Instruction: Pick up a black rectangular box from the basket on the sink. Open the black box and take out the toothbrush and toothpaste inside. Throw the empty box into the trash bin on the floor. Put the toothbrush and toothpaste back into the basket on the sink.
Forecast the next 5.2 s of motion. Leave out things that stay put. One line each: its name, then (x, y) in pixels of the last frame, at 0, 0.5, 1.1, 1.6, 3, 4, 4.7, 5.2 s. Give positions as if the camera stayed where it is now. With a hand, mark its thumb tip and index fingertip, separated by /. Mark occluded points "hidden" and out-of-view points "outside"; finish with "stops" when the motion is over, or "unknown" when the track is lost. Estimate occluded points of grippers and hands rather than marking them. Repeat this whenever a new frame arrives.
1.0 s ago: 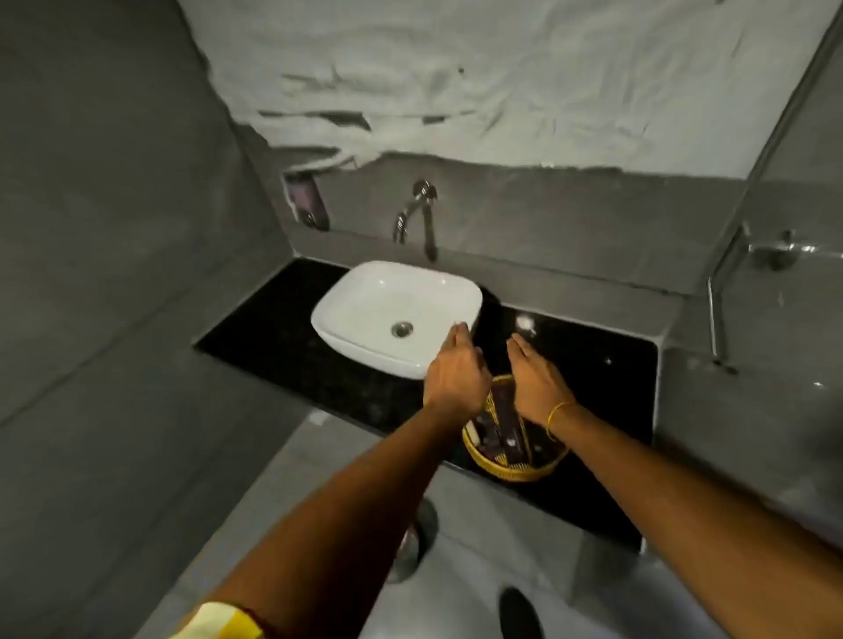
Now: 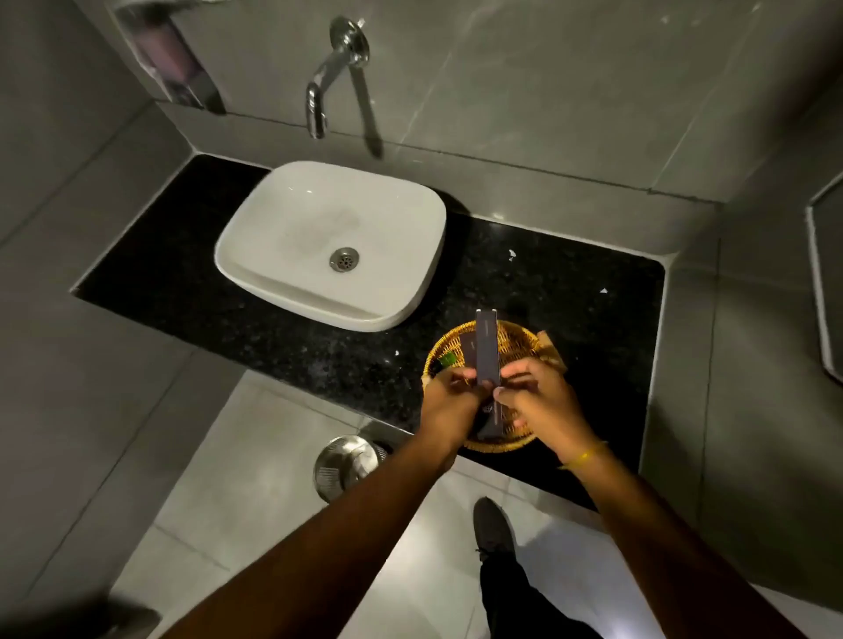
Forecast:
long black rectangular box: (487, 366) outside outside outside (333, 511) (310, 522) hidden hidden
white toothbrush: hidden hidden hidden hidden (408, 602) (407, 468) (502, 378) (519, 388)
small toothpaste tube with red cap: hidden hidden hidden outside (427, 591) (460, 436) (529, 389) hidden
left hand: (490, 388)/(479, 380) outside outside outside (334, 519)/(336, 516) (385, 511)/(399, 510) (508, 385)/(506, 402) (515, 405)/(512, 393)
right hand: (496, 392)/(499, 375) outside/(326, 630) outside outside (430, 620)/(445, 598) (463, 447)/(457, 426) (534, 377)/(527, 382) (524, 368)/(525, 377)

